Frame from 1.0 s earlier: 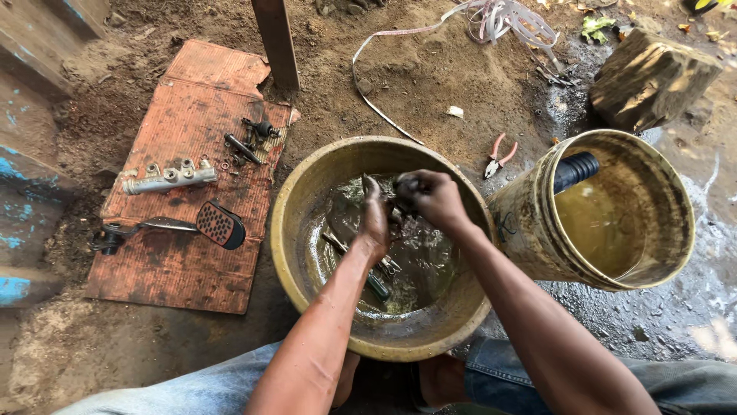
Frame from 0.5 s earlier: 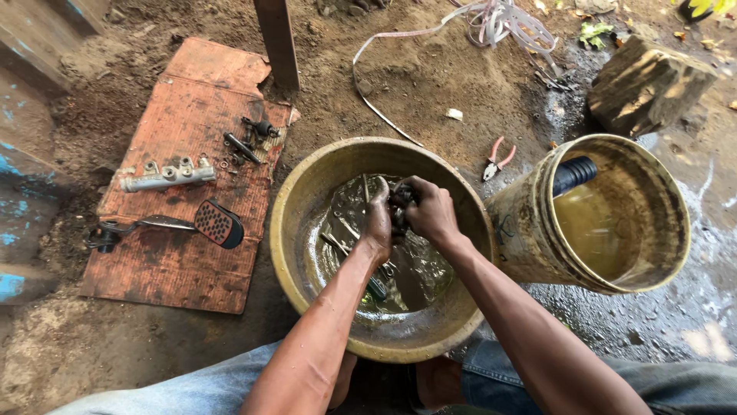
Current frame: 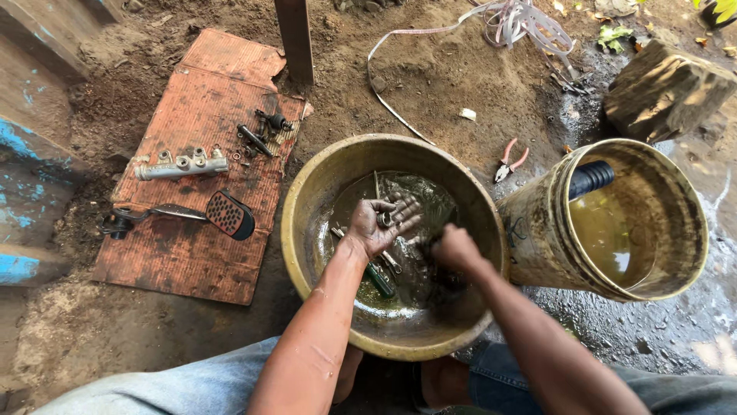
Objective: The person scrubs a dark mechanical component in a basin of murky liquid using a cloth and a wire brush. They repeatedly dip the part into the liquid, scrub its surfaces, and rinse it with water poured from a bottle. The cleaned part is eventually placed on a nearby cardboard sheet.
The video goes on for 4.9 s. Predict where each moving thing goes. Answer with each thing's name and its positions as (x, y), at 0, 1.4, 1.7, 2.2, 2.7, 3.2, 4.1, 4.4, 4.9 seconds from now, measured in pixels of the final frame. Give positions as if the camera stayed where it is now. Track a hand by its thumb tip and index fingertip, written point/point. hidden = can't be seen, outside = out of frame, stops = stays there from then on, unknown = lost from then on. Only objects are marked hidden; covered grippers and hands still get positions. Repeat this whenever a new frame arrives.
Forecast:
dark wet cloth: (438, 248) (419, 182) (416, 181) (439, 204) (427, 243) (396, 206) (403, 186) (413, 182) (413, 176)
small dark metal ring-shaped part: (385, 219) hidden hidden (394, 196) (379, 201) hidden hidden hidden hidden
left hand: (391, 205)/(400, 192) (402, 182)/(407, 206) (399, 172)/(407, 192) (405, 186)/(404, 205) (372, 186)/(384, 198) (395, 190)/(408, 211) (400, 184)/(427, 197) (408, 194)/(432, 202) (409, 190)/(417, 205)
right hand: (437, 243)/(433, 244) (431, 184)/(427, 176) (415, 187)/(420, 176) (452, 194)/(447, 177) (422, 228)/(437, 218) (397, 218)/(391, 196) (414, 192)/(411, 180) (415, 183)/(420, 176) (417, 187)/(414, 171)

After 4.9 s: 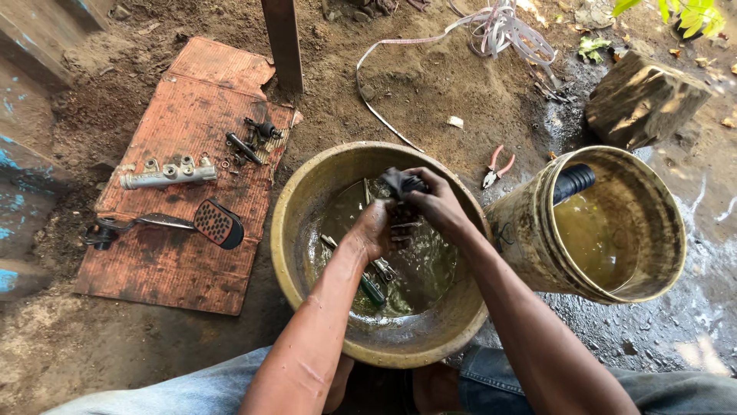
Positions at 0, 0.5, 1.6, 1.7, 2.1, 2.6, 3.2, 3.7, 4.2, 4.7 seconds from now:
dark wet cloth: (402, 184) (411, 188) (411, 181) (408, 185) (421, 180) (395, 208) (404, 202) (400, 213) (429, 247) (421, 254)
small dark metal ring-shaped part: hidden hidden (380, 213) (384, 215) (386, 216) (373, 216) (385, 196) (381, 200) (377, 203) (375, 215)
left hand: (398, 198)/(406, 213) (407, 197)/(418, 212) (387, 190)/(399, 198) (393, 195)/(403, 201) (401, 194)/(412, 200) (379, 201)/(387, 196) (390, 186)/(396, 204) (380, 193)/(401, 191) (375, 196)/(389, 196) (371, 199)/(381, 200)
right hand: (406, 195)/(403, 179) (414, 194)/(416, 184) (421, 183)/(418, 177) (411, 191)/(410, 183) (424, 181)/(423, 178) (393, 210)/(388, 193) (418, 215)/(401, 213) (408, 233)/(391, 213) (436, 244)/(433, 234) (501, 271)/(506, 245)

